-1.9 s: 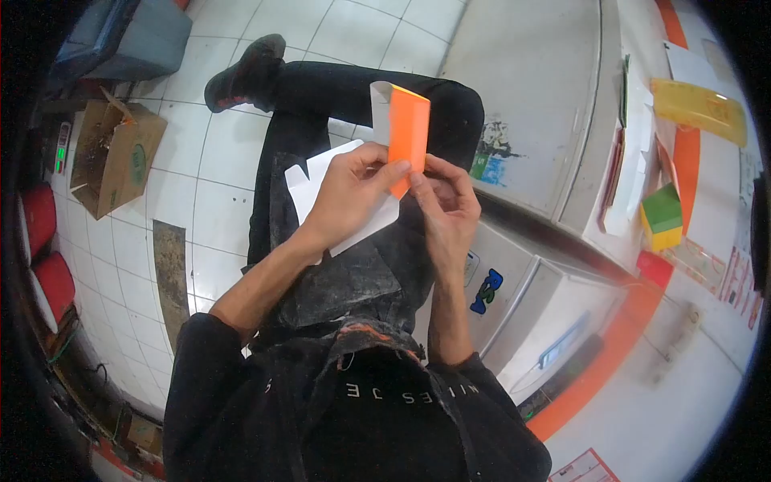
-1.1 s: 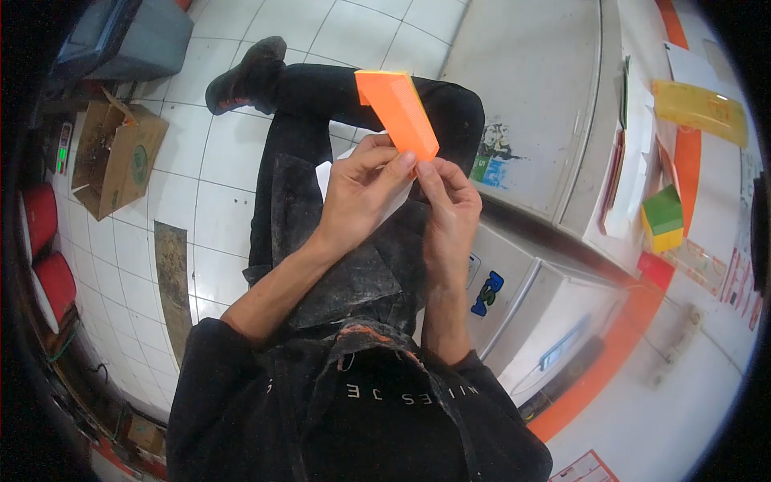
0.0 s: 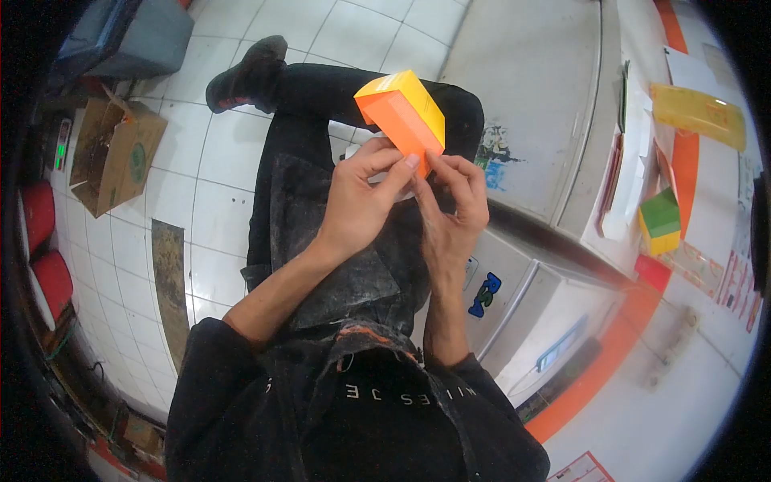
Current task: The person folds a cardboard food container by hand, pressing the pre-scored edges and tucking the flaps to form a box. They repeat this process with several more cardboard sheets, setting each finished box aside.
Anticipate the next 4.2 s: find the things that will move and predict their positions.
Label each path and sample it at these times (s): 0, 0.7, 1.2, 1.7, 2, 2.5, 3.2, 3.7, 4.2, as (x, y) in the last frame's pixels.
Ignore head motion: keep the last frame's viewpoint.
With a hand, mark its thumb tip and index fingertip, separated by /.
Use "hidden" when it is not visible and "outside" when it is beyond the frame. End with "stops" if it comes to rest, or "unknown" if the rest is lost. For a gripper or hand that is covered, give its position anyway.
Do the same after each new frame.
orange, yellow and green cardboard food box: (398, 125) (424, 134) (405, 145) (392, 148) (390, 151) (383, 149) (380, 151) stops
left hand: (412, 161)/(420, 155) (430, 176)/(434, 160) (425, 176)/(433, 163) (422, 185)/(427, 171) (416, 190)/(421, 176) (409, 183)/(415, 171) stops
right hand: (416, 180)/(432, 153) (468, 172)/(464, 165) (447, 175)/(450, 170) (440, 181)/(440, 177) (431, 186)/(436, 181) (424, 182)/(427, 178) (422, 184)/(425, 180) (418, 183)/(419, 181) (417, 186)/(419, 184)

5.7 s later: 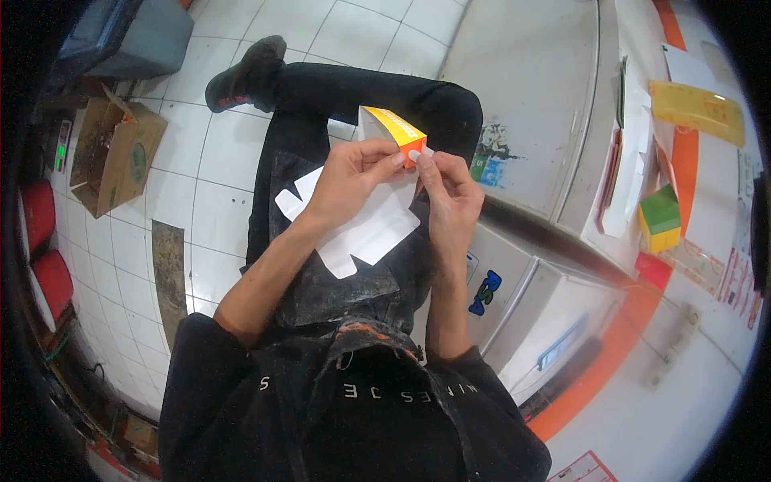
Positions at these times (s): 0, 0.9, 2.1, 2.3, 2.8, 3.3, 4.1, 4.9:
orange, yellow and green cardboard food box: (379, 187) (379, 189) (354, 138) (338, 126) (443, 93) (513, 146) (663, 217) (660, 216)
left hand: (401, 156)/(408, 152) (404, 159)/(413, 147) (405, 176)/(407, 143) (384, 167)/(381, 135) (393, 202)/(411, 201) (443, 236)/(477, 237) (351, 167)/(371, 141) (346, 163)/(362, 138)
right hand: (423, 161)/(424, 162) (421, 162)/(422, 168) (395, 183)/(396, 147) (393, 190)/(389, 146) (526, 191)/(444, 156) (591, 241)/(556, 193) (668, 229)/(685, 253) (623, 195)/(624, 194)

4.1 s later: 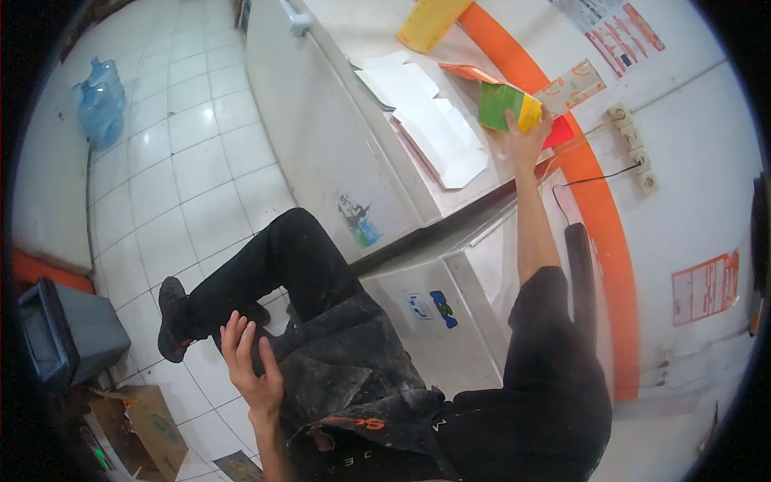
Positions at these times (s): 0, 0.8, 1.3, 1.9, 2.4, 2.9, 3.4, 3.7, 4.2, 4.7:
orange, yellow and green cardboard food box: (422, 111) (420, 113) (428, 107) (272, 243) (280, 271) (280, 265) (275, 263) (267, 267) (266, 268) (274, 266)
left hand: (260, 342)/(252, 323) (258, 341)/(249, 323) (256, 338)/(247, 320) (291, 317)/(262, 277) (266, 313)/(253, 294) (276, 304)/(268, 294) (310, 305)/(295, 295) (334, 305)/(325, 294) (339, 306)/(321, 294) (306, 338)/(300, 320)
right hand: (509, 112)/(544, 104) (432, 157)/(440, 148) (485, 121)/(480, 124) (307, 320)/(301, 307) (323, 285)/(323, 263) (328, 296)/(337, 264) (338, 294)/(344, 289) (343, 301)/(335, 290) (340, 298)/(342, 296) (345, 272)/(346, 268)

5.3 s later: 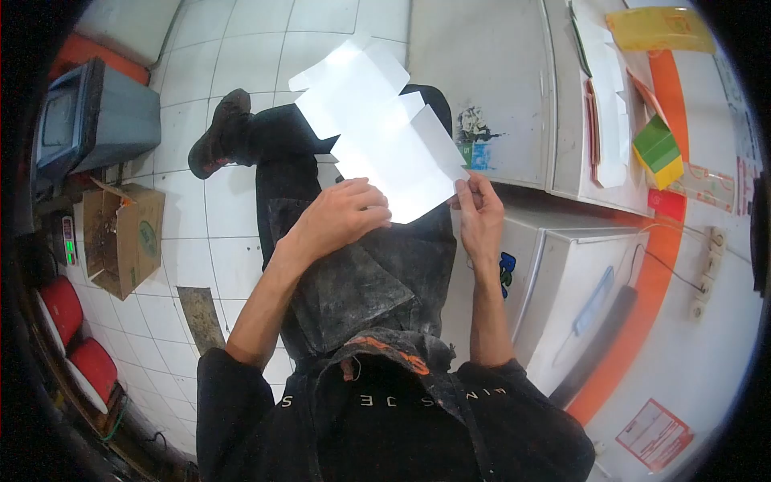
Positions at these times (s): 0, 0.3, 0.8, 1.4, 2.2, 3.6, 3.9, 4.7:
orange, yellow and green cardboard food box: (376, 130) (371, 136) (371, 130) (369, 129) (340, 140) (406, 117) (405, 118) (387, 116)
left hand: (381, 225)/(382, 215) (403, 229)/(408, 220) (405, 221)/(406, 207) (385, 208)/(391, 203) (417, 204)/(407, 180) (404, 201)/(412, 181) (400, 205)/(409, 185) (394, 197)/(402, 178)
right hand: (462, 182)/(459, 176) (448, 184)/(465, 163) (454, 190)/(457, 167) (455, 184)/(457, 173) (415, 185)/(416, 160) (417, 196)/(416, 197) (417, 195)/(418, 198) (409, 204)/(407, 196)

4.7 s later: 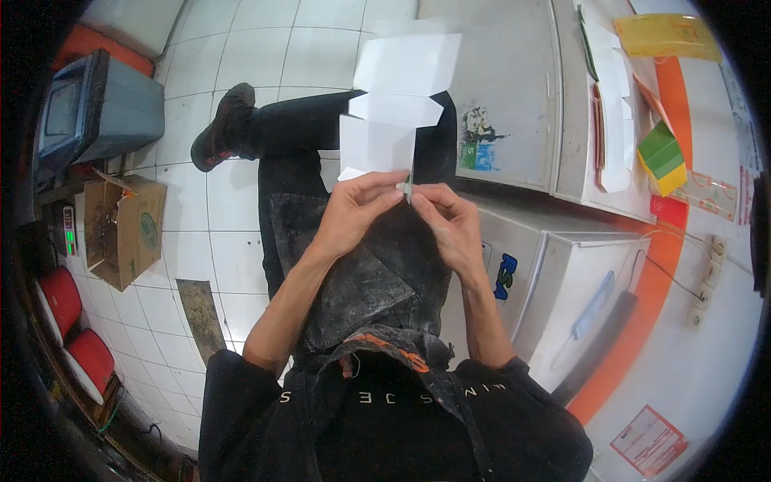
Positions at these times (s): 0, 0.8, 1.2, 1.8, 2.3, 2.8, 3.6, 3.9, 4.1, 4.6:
orange, yellow and green cardboard food box: (393, 113) (379, 103) (377, 100) (369, 106) (386, 98) (384, 118) (357, 133) (358, 135) (357, 136) (356, 144)
left hand: (398, 195)/(406, 176) (407, 172)/(414, 156) (400, 170)/(403, 160) (382, 173)/(383, 162) (405, 178)/(409, 144) (416, 179)/(423, 158) (404, 164)/(411, 139) (405, 170)/(409, 144) (408, 169)/(416, 144) (407, 180)/(424, 142)
right hand: (412, 202)/(411, 195) (421, 178)/(422, 164) (406, 191)/(410, 173) (442, 155)/(452, 131) (399, 181)/(426, 144) (427, 184)/(449, 153) (431, 175)/(430, 166) stops

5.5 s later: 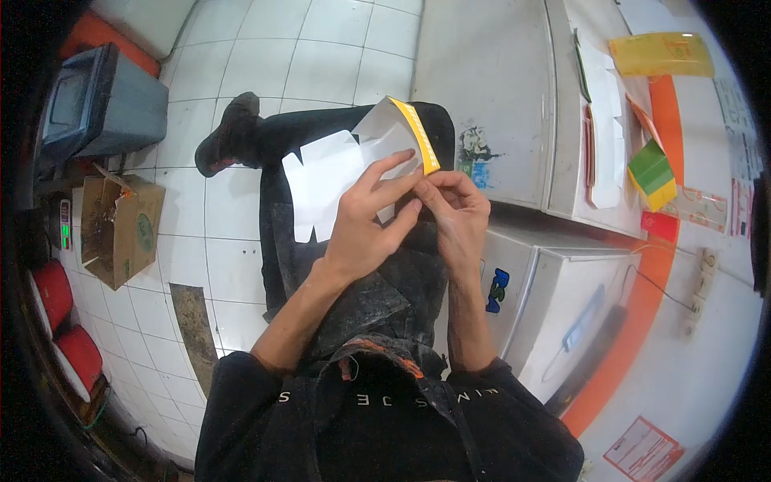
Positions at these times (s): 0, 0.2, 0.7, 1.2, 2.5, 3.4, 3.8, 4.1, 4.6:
orange, yellow and green cardboard food box: (359, 163) (359, 143) (345, 156) (351, 178) (356, 178) (356, 179) (357, 182) (353, 180) (351, 179)
left hand: (414, 201)/(421, 169) (381, 158)/(385, 139) (388, 178)/(402, 166) (383, 195)/(404, 172) (402, 204)/(403, 191) (401, 197)/(399, 197) (398, 202)/(397, 198) (391, 203)/(391, 197) (391, 195)/(392, 185)
right hand: (422, 185)/(421, 182) (410, 187)/(422, 163) (388, 187)/(392, 176) (390, 193)/(400, 195) (412, 204)/(407, 201) (411, 197)/(418, 189) (406, 201)/(412, 189) (407, 197)/(415, 190) (407, 194)/(413, 185)

